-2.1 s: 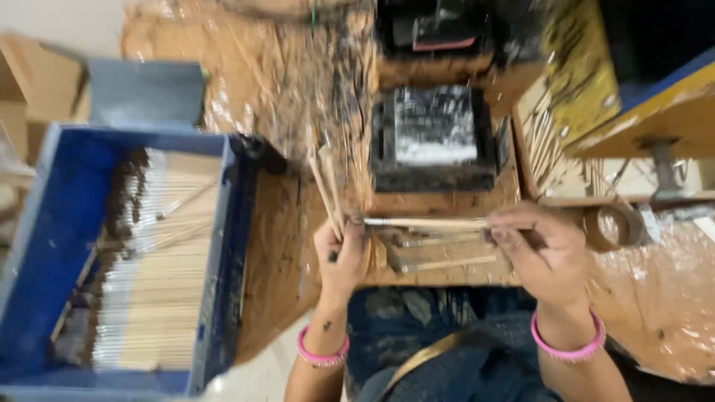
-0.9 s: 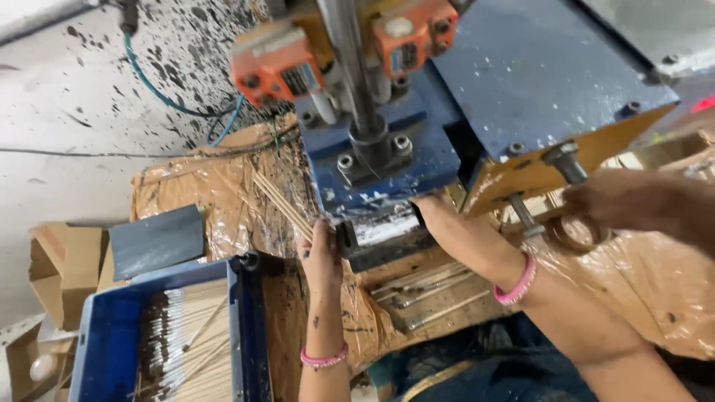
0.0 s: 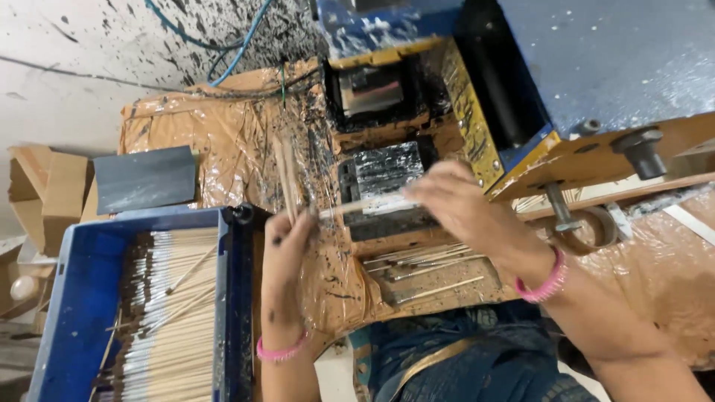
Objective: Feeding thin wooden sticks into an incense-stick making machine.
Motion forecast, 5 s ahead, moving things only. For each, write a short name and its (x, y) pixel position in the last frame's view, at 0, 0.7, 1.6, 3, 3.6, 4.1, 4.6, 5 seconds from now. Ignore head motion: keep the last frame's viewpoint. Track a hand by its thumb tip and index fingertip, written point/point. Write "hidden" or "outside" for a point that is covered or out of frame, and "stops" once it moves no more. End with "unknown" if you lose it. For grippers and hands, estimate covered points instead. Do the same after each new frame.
small bunch of wooden sticks: (287, 179) (287, 160) (296, 163) hidden hidden hidden hidden hidden
large bundle of wooden sticks: hidden hidden hidden hidden hidden hidden (119, 246) (329, 284)
thin wooden stick: hidden hidden hidden (386, 217) (388, 169) hidden hidden hidden
left hand: (315, 219)/(320, 227) (317, 188)/(323, 199) (323, 194)/(327, 208) (329, 213)/(332, 234) (327, 175)/(330, 191) (198, 269)/(185, 232) (147, 256)/(111, 250) (348, 295)/(327, 277)
right hand: (420, 208)/(405, 198) (440, 186)/(422, 160) (441, 196)/(419, 179) (443, 228)/(432, 214) (453, 179)/(446, 176) unknown

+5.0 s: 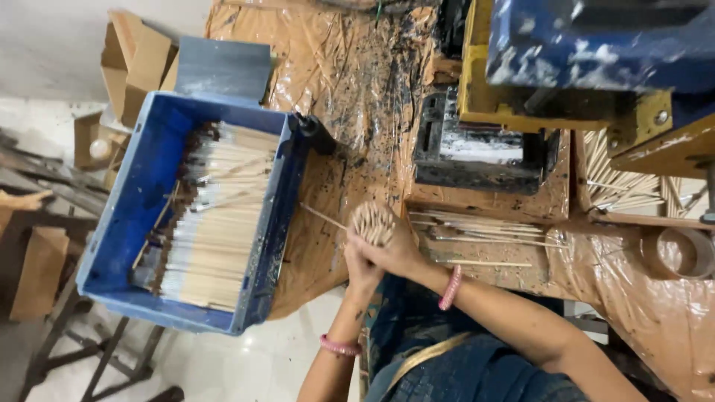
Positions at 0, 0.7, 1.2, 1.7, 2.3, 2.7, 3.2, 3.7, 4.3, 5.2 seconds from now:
large bundle of wooden sticks: (372, 226) (400, 239) (301, 107) (349, 75) (351, 223) (295, 108) (360, 67) (280, 156) (291, 189) (297, 92)
thin wooden stick: hidden hidden (423, 148) (452, 126) hidden hidden hidden hidden hidden hidden
thin wooden stick: hidden hidden hidden hidden (429, 194) (425, 152) (442, 169) (464, 190) (485, 226) hidden
left hand: (386, 243)/(370, 219) (404, 259)/(407, 237) (366, 149)/(367, 150) (387, 127)/(384, 117) (391, 254)/(388, 218) (364, 154)/(363, 156) (398, 122)/(395, 112) (345, 181)/(345, 170) (352, 213)/(346, 200) (358, 140)/(355, 137)
right hand: (356, 249)/(362, 209) (450, 235)/(442, 217) (485, 164)/(470, 157) (538, 154)/(519, 119) (522, 225)/(523, 197) (511, 163)/(486, 148) (540, 178)/(528, 131) (544, 212)/(533, 182) (534, 254)/(524, 232) (513, 163)/(492, 140)

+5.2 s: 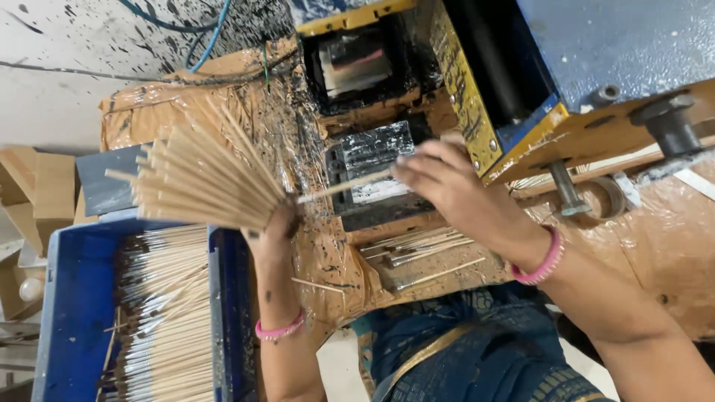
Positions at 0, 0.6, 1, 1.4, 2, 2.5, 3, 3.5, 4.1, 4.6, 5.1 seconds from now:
large bundle of wooden sticks: (210, 181) (250, 148) (233, 152) (222, 238) (231, 186) (248, 146) (212, 259) (247, 221) (256, 142) (246, 265) (227, 189)
thin wooden stick: (346, 185) (368, 167) hidden hidden hidden hidden hidden hidden hidden hidden hidden
left hand: (287, 202)/(284, 199) (307, 183)/(304, 173) (300, 188)/(297, 179) (296, 239)/(287, 227) (306, 207)/(310, 207) (307, 185)/(304, 176) (286, 253)/(275, 239) (317, 244)/(311, 220) (313, 189)/(301, 173) (302, 257)/(292, 247) (302, 220)/(303, 216)
right hand: (422, 185)/(394, 173) (429, 173)/(422, 151) (429, 148)/(417, 104) (522, 187)/(514, 171) (429, 206)/(409, 193) (435, 164)/(430, 148) (533, 184)/(541, 179) (428, 212)/(422, 206) (441, 146)/(425, 101) (502, 194)/(511, 187) (411, 195)/(395, 190)

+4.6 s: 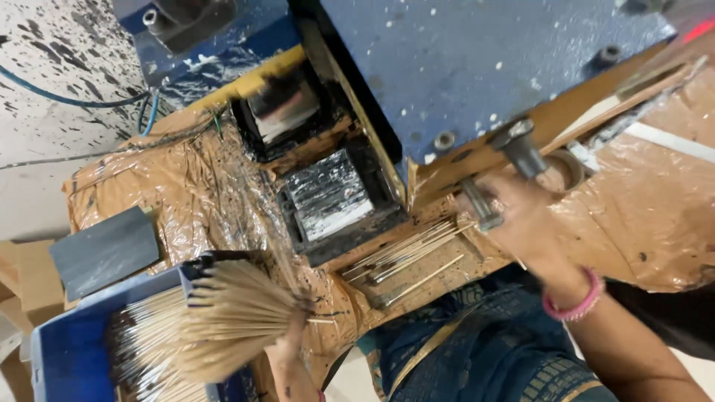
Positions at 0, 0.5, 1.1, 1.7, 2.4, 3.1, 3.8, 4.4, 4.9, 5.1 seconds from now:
large bundle of wooden sticks: (240, 316) (206, 247) (219, 198) (332, 289) (221, 194) (245, 313) (211, 203) (206, 289) (237, 263) (207, 202)
thin wooden stick: hidden hidden hidden hidden hidden hidden hidden hidden (350, 255) (323, 199)
left hand: (294, 296)/(283, 287) (286, 260)/(287, 255) (284, 225)/(279, 213) (319, 292)/(320, 289) (286, 219)/(282, 209) (271, 285)/(278, 280) (273, 225)/(270, 217) (270, 274)/(259, 270) (294, 269)/(301, 269) (277, 224)/(272, 216)
right hand: (464, 205)/(470, 196) (374, 225)/(358, 224) (401, 181)/(366, 158) (401, 250)/(392, 239) (412, 192)/(392, 162) (442, 222)/(443, 207) (414, 197)/(369, 177) (479, 182)/(485, 184) (392, 237)/(379, 231) (397, 193)/(362, 189)

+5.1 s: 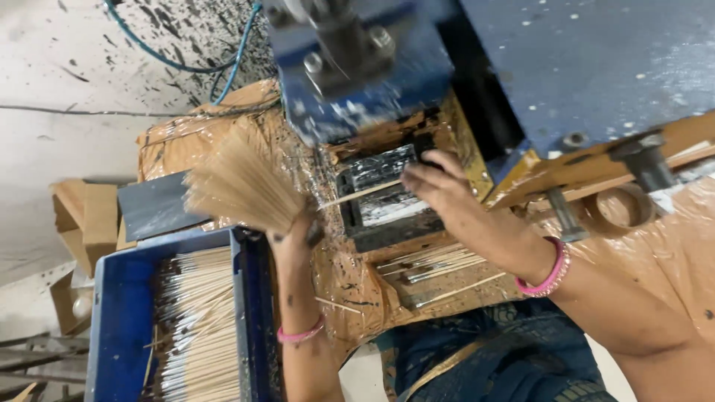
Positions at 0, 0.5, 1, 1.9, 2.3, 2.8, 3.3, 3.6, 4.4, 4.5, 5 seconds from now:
large bundle of wooden sticks: (246, 184) (240, 192) (250, 283) (257, 186) (230, 270) (310, 270) (253, 176) (250, 202) (260, 230) (244, 210) (260, 173)
thin wooden stick: hidden hidden hidden hidden hidden hidden hidden hidden (370, 240) (357, 209) hidden
left hand: (309, 213)/(305, 205) (312, 218)/(299, 205) (315, 278)/(308, 266) (319, 213)/(312, 201) (295, 263)/(283, 260) (352, 286)/(350, 269) (311, 216)/(306, 211) (317, 223)/(311, 214) (319, 254)/(321, 246) (309, 230)/(307, 224) (317, 207)/(307, 197)
right hand: (438, 196)/(403, 188) (421, 179)/(401, 147) (512, 209)/(511, 202) (442, 187)/(422, 151) (527, 183)/(526, 177) (421, 247)/(410, 239) (453, 199)/(431, 170) (449, 203)/(431, 182) (433, 232)/(413, 224) (433, 199)/(403, 193) (431, 182)/(414, 147)

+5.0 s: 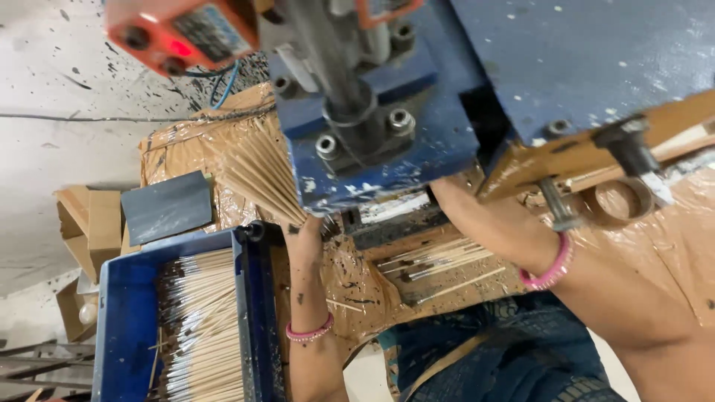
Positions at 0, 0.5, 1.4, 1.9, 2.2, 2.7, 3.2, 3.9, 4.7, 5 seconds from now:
large bundle of wooden sticks: (263, 173) (233, 275) (253, 178) (242, 265) (344, 273) (268, 188) (249, 207) (303, 262) (241, 191) (249, 255)
thin wooden stick: hidden hidden hidden hidden (402, 253) (379, 190) hidden hidden hidden hidden
left hand: (319, 207)/(309, 197) (331, 265)/(335, 261) (314, 212)/(314, 205) (304, 259)/(297, 250) (370, 279)/(354, 246) (321, 206)/(315, 199) (316, 222)/(304, 211) (331, 284)/(333, 274) (314, 214)/(310, 207) (311, 255)/(305, 246)
right hand: (432, 183)/(415, 148) (522, 200)/(523, 201) (455, 203)/(427, 173) (520, 195)/(525, 194) (450, 243)/(445, 229) (448, 192)/(426, 179) (429, 195)/(417, 177) (430, 247)/(421, 238) (447, 203)/(423, 181) (551, 198)/(552, 177)

